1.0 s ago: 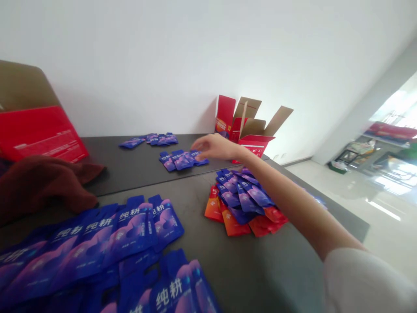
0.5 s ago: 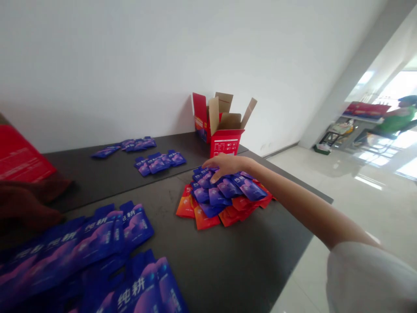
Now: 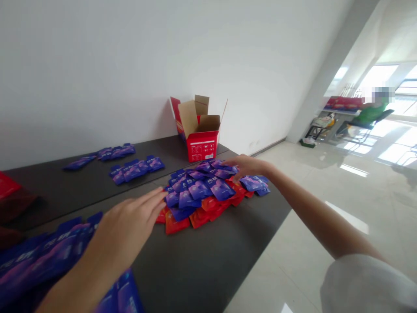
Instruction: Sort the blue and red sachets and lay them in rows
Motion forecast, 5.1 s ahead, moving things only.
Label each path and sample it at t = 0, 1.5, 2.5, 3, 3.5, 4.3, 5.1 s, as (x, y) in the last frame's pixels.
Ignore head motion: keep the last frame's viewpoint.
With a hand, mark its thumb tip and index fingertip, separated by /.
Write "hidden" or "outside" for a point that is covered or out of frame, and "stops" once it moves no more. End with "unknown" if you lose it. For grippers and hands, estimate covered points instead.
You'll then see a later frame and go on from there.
blue sachet: hidden hidden (82, 158) (93, 173) (98, 179) hidden (104, 180)
blue sachet: hidden (225, 170) (150, 140) (162, 150) (166, 160) stops
right hand: (233, 179)/(220, 165) (239, 173)/(224, 168) (162, 144)/(155, 140) (169, 151)/(165, 150) (174, 159)/(167, 158) (165, 157)/(159, 154) (232, 192)/(218, 174)

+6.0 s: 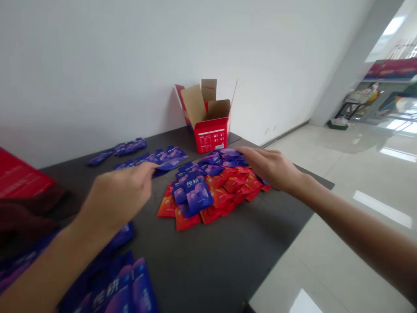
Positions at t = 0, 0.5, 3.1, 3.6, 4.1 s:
blue sachet: (168, 164) (62, 167) (101, 152) (118, 147) (135, 141)
blue sachet: (231, 152) (171, 128) (186, 149) stops
left hand: (149, 172)/(152, 167) (46, 173)/(44, 172) (106, 150)/(109, 147) unknown
right hand: (247, 160)/(234, 152) (185, 133)/(177, 130) (217, 124)/(210, 124) (216, 121)/(207, 120) (253, 102)/(253, 92)

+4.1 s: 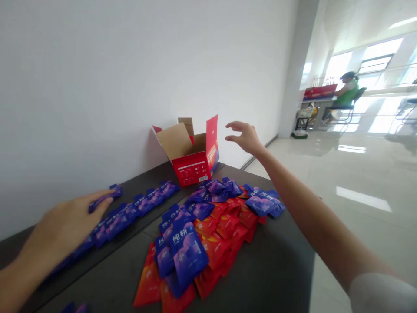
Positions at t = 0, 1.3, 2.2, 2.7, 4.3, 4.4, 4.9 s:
blue sachet: hidden (216, 186) (212, 173) (46, 217) (77, 241) hidden hidden
left hand: (117, 196)/(117, 193) (227, 244)/(222, 235) (211, 248)/(208, 233) unknown
right hand: (227, 137)/(225, 128) (221, 190)/(211, 181) (224, 165)/(214, 168) (82, 218)/(67, 221) (81, 230)/(69, 234) (119, 203)/(107, 206) (206, 218)/(194, 212)

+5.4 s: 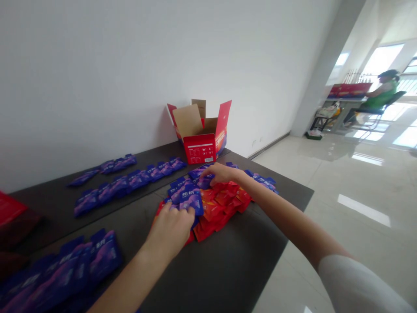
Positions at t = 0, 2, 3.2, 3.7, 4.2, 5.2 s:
blue sachet: (192, 203) (100, 193) hidden hidden hidden hidden
blue sachet: (205, 179) (153, 172) hidden hidden hidden hidden
blue sachet: hidden (157, 203) hidden (145, 199) (88, 168) (139, 179)
blue sachet: hidden hidden hidden (188, 177) (179, 156) (167, 166)
left hand: (186, 217)/(190, 216) (99, 198)/(102, 197) unknown
right hand: (212, 186)/(200, 180) (162, 176)/(157, 177) (189, 178)/(192, 170) (192, 179)/(188, 177) (187, 153)/(178, 151) (172, 168)/(166, 169)

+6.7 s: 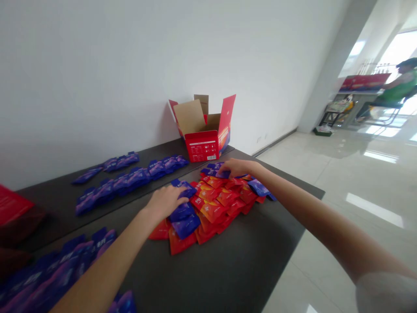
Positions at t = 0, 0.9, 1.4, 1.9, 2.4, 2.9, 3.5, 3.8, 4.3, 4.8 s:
blue sachet: (186, 190) (130, 176) (135, 202) (144, 201) stops
blue sachet: (223, 171) (192, 154) (175, 181) (172, 183) (169, 184) stops
blue sachet: (186, 225) (186, 225) (186, 225) (186, 225) (186, 225) (188, 226) (177, 221) (170, 217) (96, 203) (119, 207)
blue sachet: (181, 211) (181, 211) (181, 211) (181, 211) (181, 211) (179, 205) (179, 199) (168, 198) (187, 165) (182, 175)
left hand: (186, 198)/(187, 188) (122, 194)/(120, 191) (133, 216)/(133, 218) (146, 209)/(145, 210) (165, 215)/(165, 207) (188, 233)/(186, 222) (167, 240)/(178, 235) (147, 242)/(160, 230) (91, 214)/(95, 205) (118, 215)/(126, 216)
right hand: (232, 177)/(218, 173) (209, 157)/(201, 156) (182, 184)/(181, 184) unknown

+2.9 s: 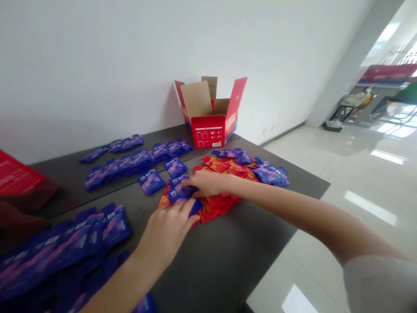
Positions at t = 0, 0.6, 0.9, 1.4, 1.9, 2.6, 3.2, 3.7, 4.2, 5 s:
blue sachet: (193, 206) (182, 201) (176, 196) (105, 178) (126, 184) (124, 184) (124, 184) (124, 184) (124, 184) hidden
blue sachet: (184, 186) (185, 180) (174, 178) (192, 149) (186, 160) (185, 160) (184, 160) (184, 160) (184, 160) hidden
blue sachet: hidden hidden hidden hidden hidden (231, 152) (231, 152) (220, 151) (142, 172) (154, 175)
left hand: (193, 211)/(191, 202) (174, 216)/(183, 213) (155, 216)/(167, 207) (102, 186)/(105, 180) (126, 191)/(133, 193) (155, 188)/(150, 180) (166, 170)/(165, 164) (185, 162)/(185, 158) (122, 188)/(112, 183) (145, 194)/(137, 179)
right hand: (192, 195)/(182, 190) (197, 180)/(188, 181) (193, 168)/(182, 171) (203, 153)/(198, 152) (197, 166)/(190, 165) (172, 176)/(172, 167) (220, 152)/(212, 137) (226, 151)/(217, 147) (147, 166)/(147, 168) (165, 182)/(155, 171)

